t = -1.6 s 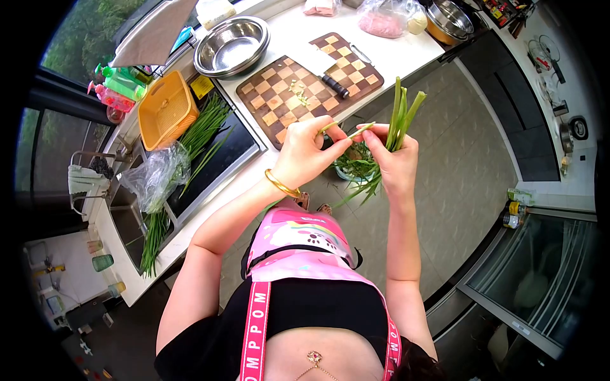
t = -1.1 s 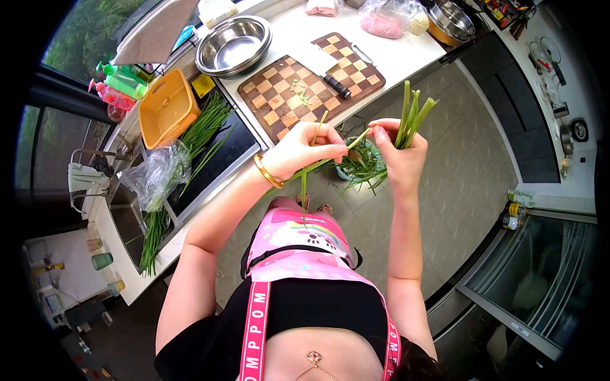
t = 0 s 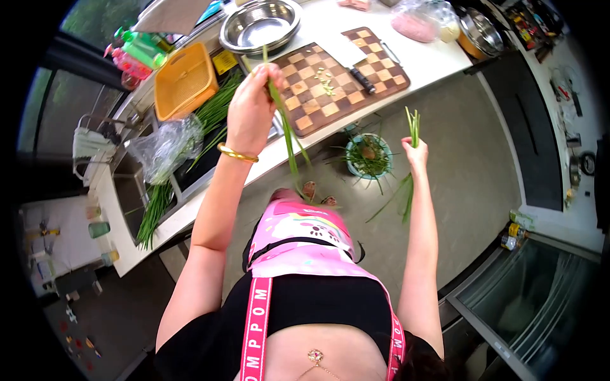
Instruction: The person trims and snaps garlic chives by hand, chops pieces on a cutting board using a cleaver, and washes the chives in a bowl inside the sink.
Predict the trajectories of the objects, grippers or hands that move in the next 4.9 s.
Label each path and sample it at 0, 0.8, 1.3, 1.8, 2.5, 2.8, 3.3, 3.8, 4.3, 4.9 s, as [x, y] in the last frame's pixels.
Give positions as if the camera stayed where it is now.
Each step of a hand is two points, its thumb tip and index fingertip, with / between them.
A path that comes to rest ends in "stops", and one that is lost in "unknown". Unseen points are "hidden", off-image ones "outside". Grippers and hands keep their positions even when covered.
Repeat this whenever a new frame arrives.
bunch of garlic chives: [414, 157] [438, 158] [437, 150] [464, 165] [424, 157] [421, 150] [430, 167] [432, 179] [444, 196] [453, 197]
bunch of garlic chives: [280, 110] [400, 111] [397, 109] [355, 118] [345, 115] [365, 121] [389, 123] [395, 130] [394, 115] [427, 122]
left hand: [262, 69]/[271, 78] [422, 117]/[419, 113] [420, 111]/[412, 106] [381, 127]/[380, 130] [374, 116]/[377, 118] [395, 121]/[401, 122] [415, 131]/[417, 125] [417, 138]/[414, 135] [411, 118]/[407, 116] [442, 136]/[438, 132]
right hand: [403, 141]/[405, 141] [440, 141]/[420, 139] [419, 131]/[421, 128] [473, 133]/[466, 129] [421, 145]/[420, 147] [410, 133]/[396, 133] [414, 151]/[414, 153] [425, 165]/[433, 165] [432, 175]/[431, 177] [455, 178]/[438, 178]

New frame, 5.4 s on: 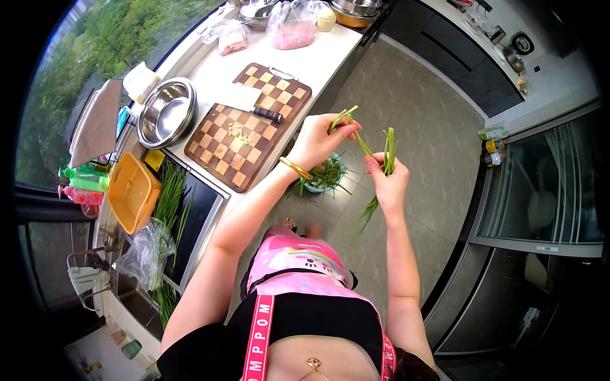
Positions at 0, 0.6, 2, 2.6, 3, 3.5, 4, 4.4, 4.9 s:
bunch of garlic chives: [386, 171] [396, 170] [398, 164] [376, 174] [381, 188] [382, 193] [377, 187] [375, 182] [359, 174]
bunch of garlic chives: [331, 129] [321, 129] [317, 136] [326, 140] [262, 103] [227, 101] [207, 108] [201, 109] [188, 130]
left hand: [351, 128]/[350, 132] [335, 134]/[334, 139] [344, 114]/[347, 119] [362, 116]/[365, 120] [269, 44]/[272, 46] [218, 41]/[228, 39] [192, 45]/[201, 42] [186, 48]/[197, 46] [166, 82]/[179, 79]
right hand: [367, 158]/[370, 159] [390, 161]/[395, 161] [384, 152]/[377, 156] [357, 159]/[346, 162] [364, 179]/[351, 184] [364, 190]/[355, 192] [358, 186]/[354, 190] [355, 181]/[353, 185] [345, 166]/[343, 171]

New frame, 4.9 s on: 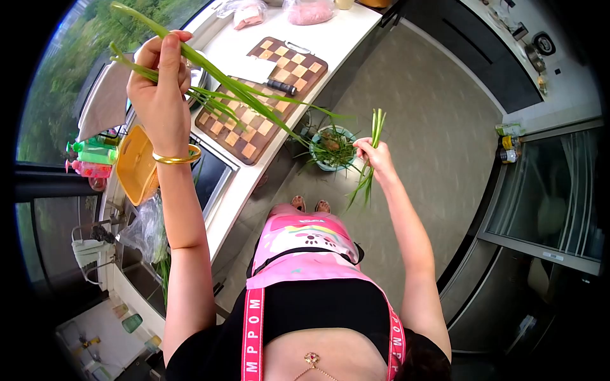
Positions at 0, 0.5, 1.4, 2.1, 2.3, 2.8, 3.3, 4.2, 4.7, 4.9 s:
bunch of garlic chives: [373, 150] [366, 137] [356, 123] [332, 137] [334, 140] [361, 132] [366, 129] [387, 132] [388, 131] [365, 139]
bunch of garlic chives: [191, 88] [163, 113] [170, 103] [153, 116] [145, 122] [140, 141] [202, 139] [267, 120] [220, 109] [207, 102]
left hand: [170, 40]/[183, 37] [134, 77]/[146, 72] [144, 65]/[157, 55] [127, 83]/[137, 75] [116, 94]/[125, 88] [104, 126]/[119, 126] [185, 109]/[199, 116] [298, 90]/[301, 90] [211, 55]/[223, 52] [193, 48]/[201, 46]
right hand: [358, 141]/[356, 146] [356, 134]/[357, 134] [345, 121]/[346, 116] [318, 134]/[317, 132] [318, 141]/[316, 142] [349, 129]/[345, 127] [351, 125]/[357, 121] [377, 110]/[357, 112] [374, 113]/[359, 118] [349, 131]/[331, 139]

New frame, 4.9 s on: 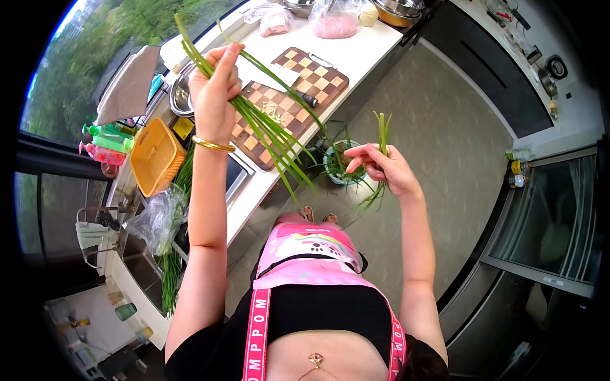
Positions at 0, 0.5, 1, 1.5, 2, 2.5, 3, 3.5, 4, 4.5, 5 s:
bunch of garlic chives: [383, 154] [381, 155] [341, 152] [345, 145] [354, 150] [380, 152] [406, 160] [412, 167] [416, 163] [426, 161] [415, 167]
bunch of garlic chives: [240, 103] [240, 124] [280, 144] [300, 128] [285, 135] [291, 124] [298, 120] [349, 121] [367, 113] [339, 122] [357, 128]
left hand: [233, 49]/[240, 49] [245, 71]/[250, 76] [295, 108]/[294, 119] [334, 126]/[329, 120] [322, 113]/[327, 111] [329, 116]/[327, 110] [335, 100]/[335, 106] [385, 113]/[380, 110] [397, 122]/[392, 122] [368, 92]/[368, 100] [396, 125]/[394, 123]
right hand: [369, 145]/[351, 152] [363, 148]/[346, 155] [309, 156]/[305, 152] [321, 146]/[318, 145] [347, 138]/[330, 148] [362, 141]/[364, 140] [393, 150]/[398, 148] [415, 148]/[404, 151] [406, 144]/[401, 143] [413, 147]/[410, 146] [409, 149]/[394, 158]

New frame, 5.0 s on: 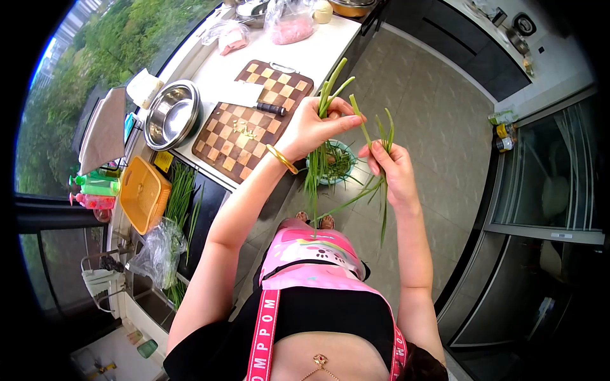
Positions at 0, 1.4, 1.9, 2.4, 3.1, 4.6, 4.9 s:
bunch of garlic chives: [384, 160] [389, 164] [396, 164] [414, 161] [422, 152] stops
bunch of garlic chives: [317, 133] [319, 146] [314, 151] [303, 139] [327, 120] [335, 115] [336, 109]
left hand: [356, 121]/[355, 120] [353, 134]/[347, 133] [344, 129]/[344, 133] [338, 121]/[336, 125] [338, 121]/[332, 120] [349, 120]/[349, 112] [351, 120]/[342, 112]
right hand: [374, 143]/[361, 155] [365, 154]/[367, 156] [377, 157]/[383, 152] [399, 153]/[402, 152] [415, 135]/[413, 136] [413, 138]/[410, 138] [410, 138]/[408, 138]

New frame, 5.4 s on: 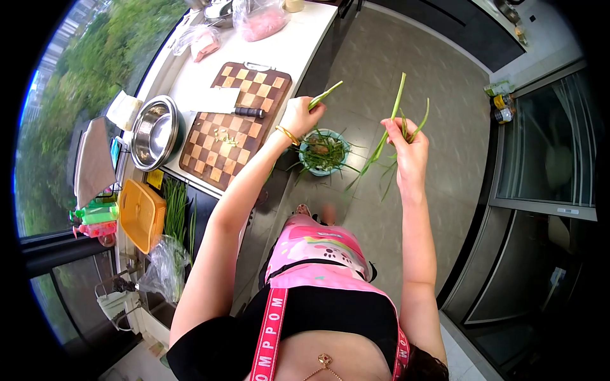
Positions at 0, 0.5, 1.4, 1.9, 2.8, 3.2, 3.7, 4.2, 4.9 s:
bunch of garlic chives: [400, 136] [374, 108] [347, 127] [343, 132] [337, 175] [308, 182] [331, 182] [333, 158] [335, 129]
bunch of garlic chives: [307, 109] [302, 112] [262, 134] [247, 143] [176, 150] [157, 150] [138, 163] [136, 196] [139, 247]
left hand: [323, 111]/[318, 111] [336, 102]/[334, 102] [290, 90]/[287, 87] [262, 84]/[274, 92] [142, 85]/[158, 86] [118, 87]/[132, 87] [99, 107]/[112, 106] [96, 189]/[119, 192] [110, 239]/[132, 242]
right hand: [388, 121]/[385, 122] [354, 95]/[350, 100] [311, 123]/[311, 116] [310, 122]/[300, 123] [312, 172]/[299, 176] [288, 178]/[276, 192] [310, 189]/[303, 196] [318, 147]/[314, 151] [330, 136]/[330, 138]

